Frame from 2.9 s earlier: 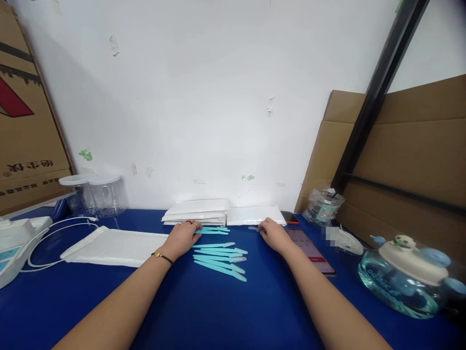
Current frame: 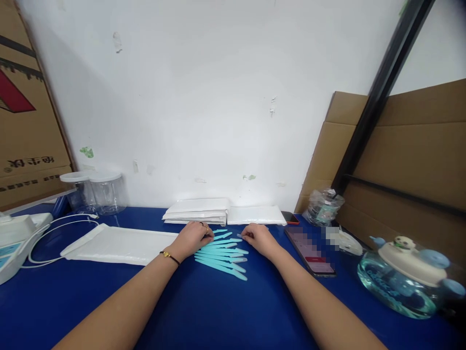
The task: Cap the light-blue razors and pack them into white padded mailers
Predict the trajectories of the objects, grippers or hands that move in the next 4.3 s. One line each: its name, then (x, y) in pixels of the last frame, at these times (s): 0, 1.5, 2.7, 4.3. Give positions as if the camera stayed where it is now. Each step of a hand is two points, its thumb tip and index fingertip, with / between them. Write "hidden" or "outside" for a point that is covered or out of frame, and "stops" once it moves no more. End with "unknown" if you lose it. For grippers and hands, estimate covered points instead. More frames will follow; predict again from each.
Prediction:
bunch of light-blue razors: (221, 257) (221, 257) (222, 260) outside
left hand: (212, 238)/(213, 240) (205, 232)/(209, 235) (221, 254)/(221, 237) outside
right hand: (246, 237)/(242, 238) (250, 235)/(247, 237) (231, 248)/(228, 237) unknown

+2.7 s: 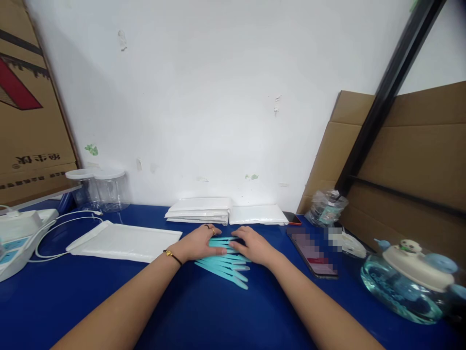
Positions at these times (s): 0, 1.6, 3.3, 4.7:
white padded mailer: (125, 241) (125, 241) (229, 335) outside
bunch of light-blue razors: (224, 259) outside outside outside
left hand: (223, 253)/(223, 236) outside unknown

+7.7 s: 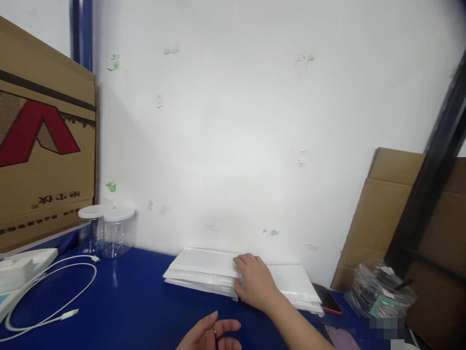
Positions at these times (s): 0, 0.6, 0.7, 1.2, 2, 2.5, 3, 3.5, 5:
white padded mailer: (208, 264) (202, 315) (212, 321) outside (193, 301) (140, 335) outside stops
left hand: (219, 307)/(238, 326) (200, 311)/(219, 287) (207, 309)/(216, 286) (223, 318)/(218, 282) (202, 265)/(206, 240) outside/(206, 309) outside/(216, 324) outside outside
right hand: (241, 277)/(238, 267) outside/(256, 341) outside outside/(272, 337) outside outside outside outside outside

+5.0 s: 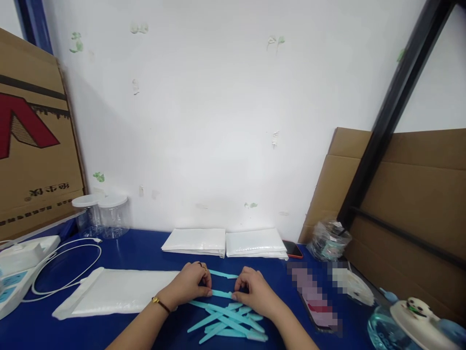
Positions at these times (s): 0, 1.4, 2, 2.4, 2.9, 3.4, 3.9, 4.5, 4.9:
light-blue razor: (221, 294) (218, 281) (222, 279) (222, 279) (222, 279) hidden hidden hidden hidden
light-blue razor: hidden hidden (224, 298) (227, 288) (219, 281) (220, 278) hidden hidden hidden
light-blue razor: hidden hidden (205, 303) (205, 303) (205, 303) (218, 282) (220, 282) hidden hidden
light-blue razor: hidden hidden hidden hidden hidden (235, 322) (232, 320) (214, 285) (222, 281)
left hand: (212, 294)/(210, 291) (207, 279)/(206, 278) (223, 301)/(217, 301) (215, 280)/(211, 290) (210, 294)/(207, 286) (210, 282)/(208, 283) (214, 282)/(212, 283) (205, 277)/(205, 275) (222, 304)/(220, 298)
right hand: (235, 295)/(237, 294) (251, 283)/(251, 282) (246, 302)/(247, 301) (251, 290)/(252, 291) (254, 280)/(252, 282) (242, 280)/(246, 289) (255, 323)/(254, 316) (254, 293)/(254, 290) (253, 318)/(250, 320)

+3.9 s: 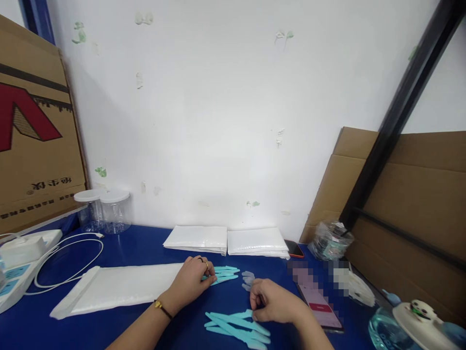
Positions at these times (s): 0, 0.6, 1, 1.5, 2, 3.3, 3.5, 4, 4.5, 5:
light-blue razor: (234, 317) (216, 282) (224, 278) hidden hidden hidden hidden hidden hidden hidden
light-blue razor: hidden (237, 322) (237, 322) (233, 297) (220, 282) hidden hidden hidden hidden hidden
light-blue razor: hidden hidden hidden hidden hidden (239, 330) (232, 310) (220, 280) hidden hidden
left hand: (216, 279)/(214, 280) (207, 274)/(207, 272) (224, 301)/(223, 295) (220, 296)/(216, 297) (222, 311)/(222, 301) (219, 287)/(216, 286) (229, 311)/(226, 312) (217, 272)/(212, 284) (220, 277)/(212, 292) (220, 277)/(213, 292)
right hand: (257, 320)/(256, 313) (256, 291)/(256, 288) (255, 316)/(252, 317) (253, 305)/(254, 304) (257, 296)/(256, 296) (247, 334)/(243, 318) (245, 316)/(243, 313) (258, 284)/(255, 283) (251, 286)/(248, 288) (246, 278)/(246, 279)

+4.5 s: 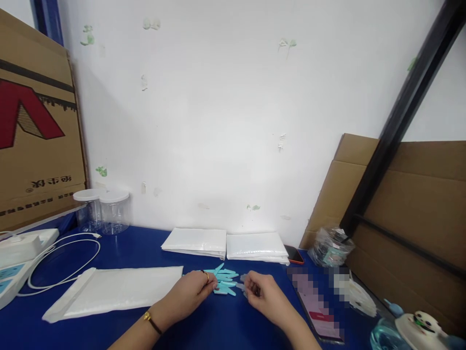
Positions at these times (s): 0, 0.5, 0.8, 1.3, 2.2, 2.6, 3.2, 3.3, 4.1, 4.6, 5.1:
light-blue razor: (222, 284) (222, 285) (225, 286) (223, 328) (215, 333) stops
light-blue razor: hidden hidden hidden hidden (224, 278) (227, 281) (223, 310) stops
light-blue razor: hidden hidden hidden hidden hidden hidden (216, 281) (216, 281) (218, 276) (218, 276) (225, 286)
clear razor cap: (242, 286) (241, 280) (236, 286) (237, 334) (235, 346) stops
clear razor cap: hidden hidden hidden (252, 289) (249, 270) (244, 277) (244, 312) stops
clear razor cap: hidden hidden hidden hidden (261, 303) (261, 303) (263, 305) (256, 298) (243, 278) (239, 279) (237, 286)
left hand: (218, 281)/(210, 297) (218, 282)/(211, 296) (220, 283)/(215, 301) (221, 311)/(220, 308) (208, 281)/(207, 287) (210, 283)/(208, 289) (205, 284)/(210, 281) (203, 283)/(208, 281) (203, 278)/(204, 280) (209, 275)/(209, 279) (213, 287)/(212, 289)
right hand: (250, 292)/(247, 294) (244, 283)/(245, 283) (241, 291)/(241, 290) (255, 295)/(254, 294) (253, 270)/(251, 269) (248, 274)/(245, 277) (264, 300)/(265, 301) (263, 304)/(262, 303) (247, 276)/(248, 281) (245, 279)/(245, 277) (240, 288)/(239, 287)

